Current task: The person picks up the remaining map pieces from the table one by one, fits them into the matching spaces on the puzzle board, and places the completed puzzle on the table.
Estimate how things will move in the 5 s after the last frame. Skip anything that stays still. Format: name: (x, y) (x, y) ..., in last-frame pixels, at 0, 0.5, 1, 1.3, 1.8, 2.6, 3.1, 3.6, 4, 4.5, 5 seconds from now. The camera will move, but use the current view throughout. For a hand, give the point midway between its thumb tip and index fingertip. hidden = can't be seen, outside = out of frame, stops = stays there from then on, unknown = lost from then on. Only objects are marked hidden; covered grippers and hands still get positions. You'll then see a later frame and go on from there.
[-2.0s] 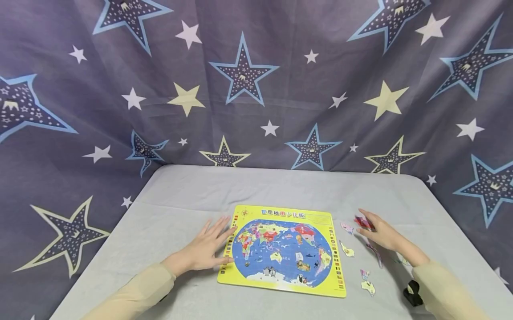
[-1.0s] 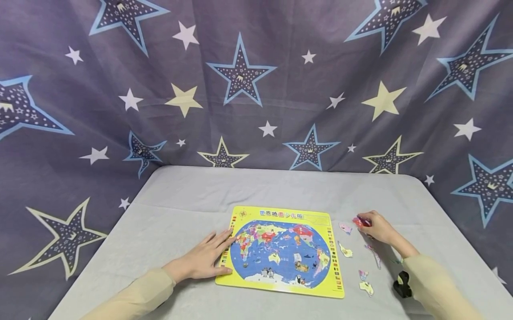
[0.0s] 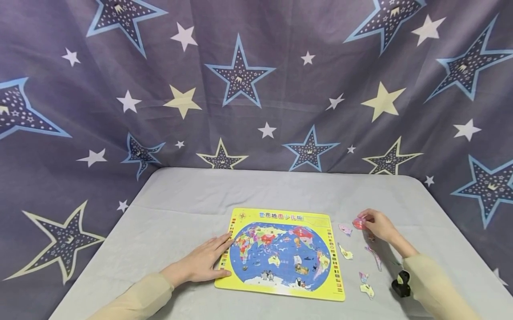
red map puzzle piece: (360, 223) (359, 221) (348, 218) (337, 220) (320, 222) (306, 229) (304, 230) stops
right hand: (355, 220) (353, 215) (342, 212) (330, 214) (314, 218) (299, 222) (296, 224) (295, 226) (294, 227) stops

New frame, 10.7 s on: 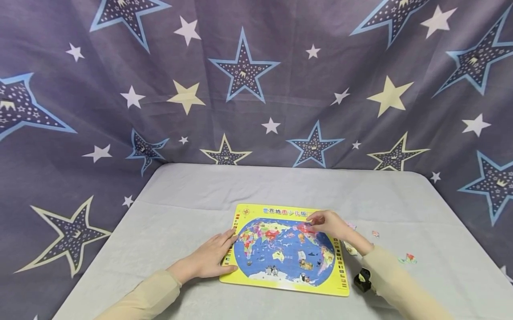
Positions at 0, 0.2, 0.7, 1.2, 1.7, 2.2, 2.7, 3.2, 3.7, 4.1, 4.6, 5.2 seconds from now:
right hand: (303, 223) (308, 223) (316, 224) (330, 223) (343, 222) (351, 226) (348, 227) stops

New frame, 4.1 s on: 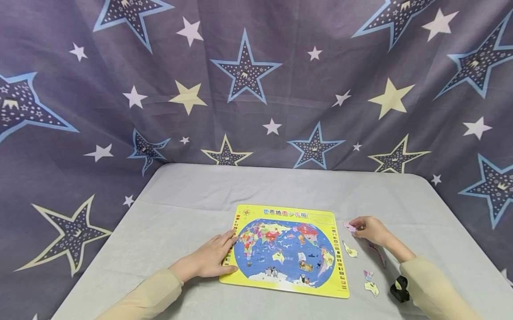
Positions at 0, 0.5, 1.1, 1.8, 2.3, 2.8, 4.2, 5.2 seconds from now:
pale pink map puzzle piece: (351, 228) (352, 227) (351, 228) (349, 229) (346, 229) (337, 232) (317, 236) (314, 237)
right hand: (345, 229) (345, 229) (345, 229) (345, 227) (343, 228) (333, 229) (313, 233) (309, 236)

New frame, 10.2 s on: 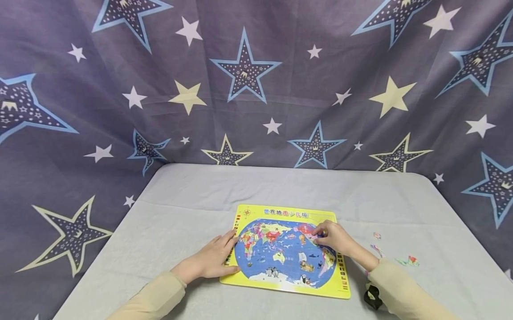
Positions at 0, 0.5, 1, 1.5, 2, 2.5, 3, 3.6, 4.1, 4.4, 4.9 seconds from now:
right hand: (308, 237) (307, 237) (314, 236) (325, 234) (334, 234) (348, 231) (366, 231) (383, 241) (394, 253) (396, 258) (396, 260)

